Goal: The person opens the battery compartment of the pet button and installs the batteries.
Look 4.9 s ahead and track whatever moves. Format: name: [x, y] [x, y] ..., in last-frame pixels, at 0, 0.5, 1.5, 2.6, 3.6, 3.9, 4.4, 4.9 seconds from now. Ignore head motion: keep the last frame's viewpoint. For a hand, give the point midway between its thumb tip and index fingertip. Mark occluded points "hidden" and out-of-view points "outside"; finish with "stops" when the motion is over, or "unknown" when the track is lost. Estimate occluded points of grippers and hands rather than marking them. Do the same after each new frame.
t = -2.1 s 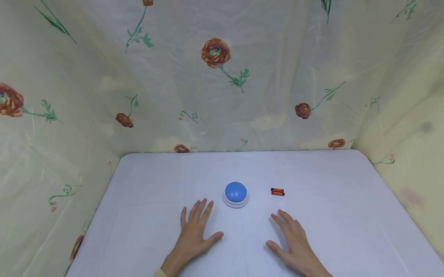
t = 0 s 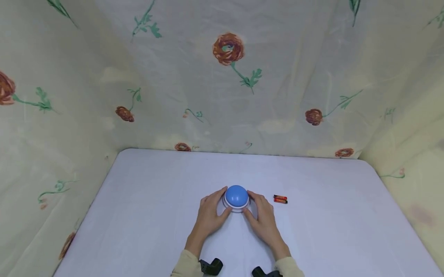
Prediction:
blue and white pet button: [237, 199] [237, 200] [233, 198] [236, 206] [240, 207] [241, 206] stops
left hand: [237, 193] [238, 196] [236, 194] [238, 198] [243, 202] [243, 203] [241, 200] [241, 200]

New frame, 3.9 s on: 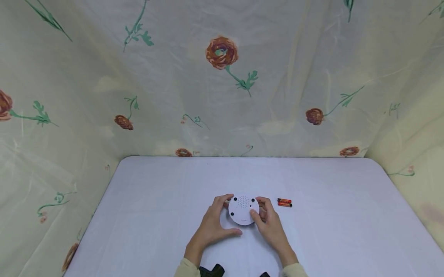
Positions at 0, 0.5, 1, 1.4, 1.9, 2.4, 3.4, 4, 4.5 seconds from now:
right hand: [258, 200] [258, 199] [256, 198] [253, 199] [251, 202] [248, 206] [248, 205] [250, 207] [249, 209]

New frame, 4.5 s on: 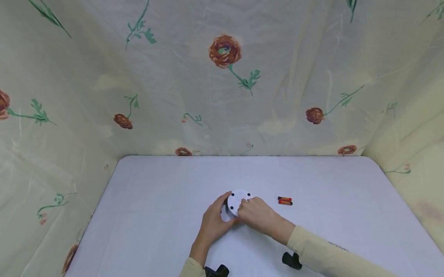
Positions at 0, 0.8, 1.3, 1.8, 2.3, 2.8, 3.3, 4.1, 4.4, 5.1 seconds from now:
white battery cover: [239, 209] [240, 207] [239, 206] [240, 207] [242, 213] [244, 217] [244, 227] [245, 242] [245, 244] [248, 244]
right hand: [250, 208] [250, 205] [250, 205] [252, 206] [255, 212] [256, 218] [256, 226] [258, 238] [257, 242] [285, 200]

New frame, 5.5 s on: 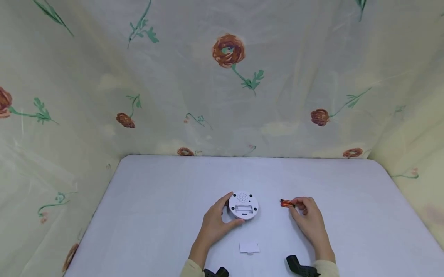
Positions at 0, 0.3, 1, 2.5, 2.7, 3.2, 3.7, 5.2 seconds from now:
orange and black battery: [287, 205] [286, 206] [286, 203] [263, 203] [261, 203] [258, 206] [254, 207] [250, 207]
right hand: [295, 201] [293, 202] [293, 199] [271, 198] [269, 198] [266, 199] [262, 201] [260, 201]

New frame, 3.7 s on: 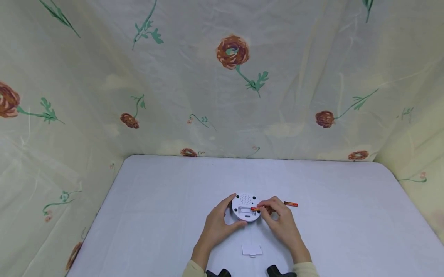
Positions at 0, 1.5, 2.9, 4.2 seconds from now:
orange and black battery: [257, 209] [253, 209] [247, 209] [246, 209]

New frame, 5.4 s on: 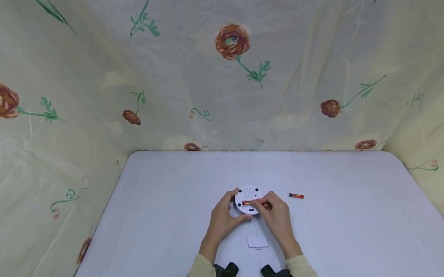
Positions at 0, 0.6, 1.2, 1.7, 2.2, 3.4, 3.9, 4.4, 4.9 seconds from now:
orange and black battery: [296, 195] [296, 195] [296, 195] [296, 196] [297, 196] [293, 194] [279, 194] [268, 196] [263, 197]
right hand: [261, 199] [261, 199] [275, 193] [297, 191] [295, 190] [293, 189] [278, 187] [268, 190] [264, 191]

